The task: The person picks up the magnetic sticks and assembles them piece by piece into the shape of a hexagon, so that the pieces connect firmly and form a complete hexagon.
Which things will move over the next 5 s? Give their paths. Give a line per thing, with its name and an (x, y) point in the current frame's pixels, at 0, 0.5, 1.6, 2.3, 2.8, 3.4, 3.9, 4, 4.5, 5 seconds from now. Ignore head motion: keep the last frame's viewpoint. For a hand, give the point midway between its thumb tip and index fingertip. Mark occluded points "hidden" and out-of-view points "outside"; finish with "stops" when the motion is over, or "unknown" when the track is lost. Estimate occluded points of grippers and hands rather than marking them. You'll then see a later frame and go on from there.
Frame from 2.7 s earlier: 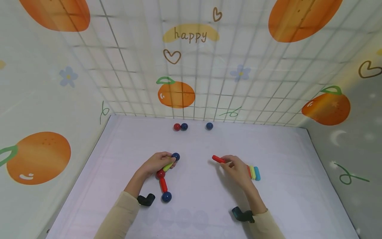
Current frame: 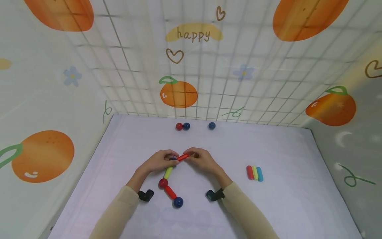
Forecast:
dark blue magnetic ball: (212, 125) (212, 125) (212, 126) (212, 127) (211, 135) (204, 147) (199, 151) (197, 152) (191, 156) (188, 155)
right hand: (184, 156) (192, 149) (212, 126) (212, 128) (211, 136) (204, 147) (198, 152) (197, 153) (191, 156) (188, 155)

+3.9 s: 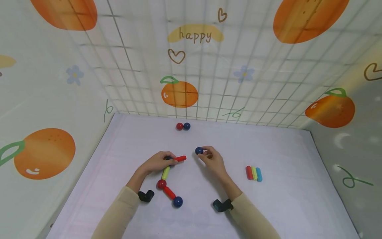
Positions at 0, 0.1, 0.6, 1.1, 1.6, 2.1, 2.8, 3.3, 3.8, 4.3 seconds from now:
dark blue magnetic ball: (199, 151) (198, 152) (191, 155) (188, 154) (185, 155) stops
right hand: (198, 151) (197, 152) (191, 155) (188, 155) (184, 155) (192, 154) (231, 161) (258, 168) (258, 175) (259, 175)

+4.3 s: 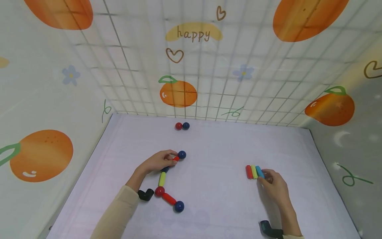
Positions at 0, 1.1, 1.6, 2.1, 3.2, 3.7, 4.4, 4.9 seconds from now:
magnetic ball-and-stick chain: (162, 179) (162, 179) (162, 179) hidden (162, 180) (162, 180) (159, 186) (158, 188)
red magnetic stick: (175, 159) (175, 159) (175, 159) hidden (175, 159) (175, 160) (167, 167) (165, 168)
dark blue magnetic ball: (182, 155) (182, 155) (181, 155) hidden (181, 155) (181, 155) (174, 157) (172, 157)
light blue magnetic stick: (260, 173) (246, 163) (230, 160) (216, 158) (193, 155) (191, 155) (184, 156) (182, 156)
right hand: (259, 174) (248, 163) (232, 161) (217, 158) (195, 155) (193, 153) (186, 153) (184, 154)

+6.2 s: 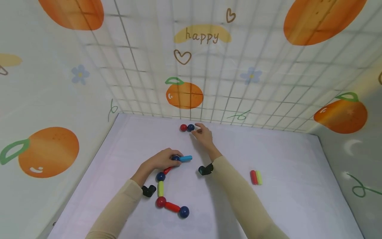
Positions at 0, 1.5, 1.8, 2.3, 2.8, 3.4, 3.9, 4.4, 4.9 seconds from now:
dark blue magnetic ball: (191, 127) (200, 144) (201, 156) (197, 165) stops
right hand: (193, 127) (199, 145) (200, 156) (196, 165) (195, 166) (195, 165) (202, 165) (238, 169) (257, 174)

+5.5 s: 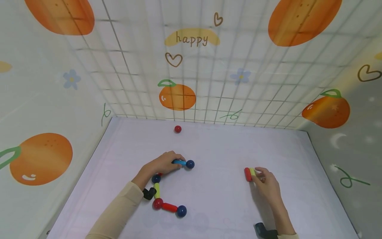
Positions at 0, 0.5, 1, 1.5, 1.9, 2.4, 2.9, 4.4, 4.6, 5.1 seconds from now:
magnetic ball-and-stick chain: (157, 191) (157, 191) (157, 191) (158, 190) (158, 190) (158, 191) (158, 191) (154, 198) stops
dark blue magnetic ball: (190, 164) (190, 164) (190, 164) (190, 164) (190, 164) (190, 164) (190, 164) (178, 161) stops
yellow-green magnetic stick: (253, 173) (255, 174) (246, 169) (224, 170) (210, 171) (198, 174) (195, 172) (184, 166) stops
right hand: (252, 172) (254, 175) (245, 170) (223, 171) (210, 172) (198, 175) (196, 173) (187, 160) (186, 150) (181, 130)

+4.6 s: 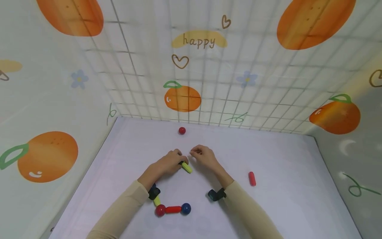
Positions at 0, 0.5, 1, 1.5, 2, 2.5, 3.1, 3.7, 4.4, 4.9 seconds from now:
red magnetic ball: (182, 131) (182, 131) (182, 130) (186, 131) (196, 142) (200, 162) (197, 173) (194, 174) stops
left hand: (184, 165) (184, 166) (184, 166) (184, 165) (183, 165) (182, 164) (182, 164) (182, 164) (181, 164) (174, 161)
right hand: (190, 152) (185, 132) (182, 130) (185, 131) (194, 142) (198, 163) (195, 174) (192, 174) (193, 174) (205, 174)

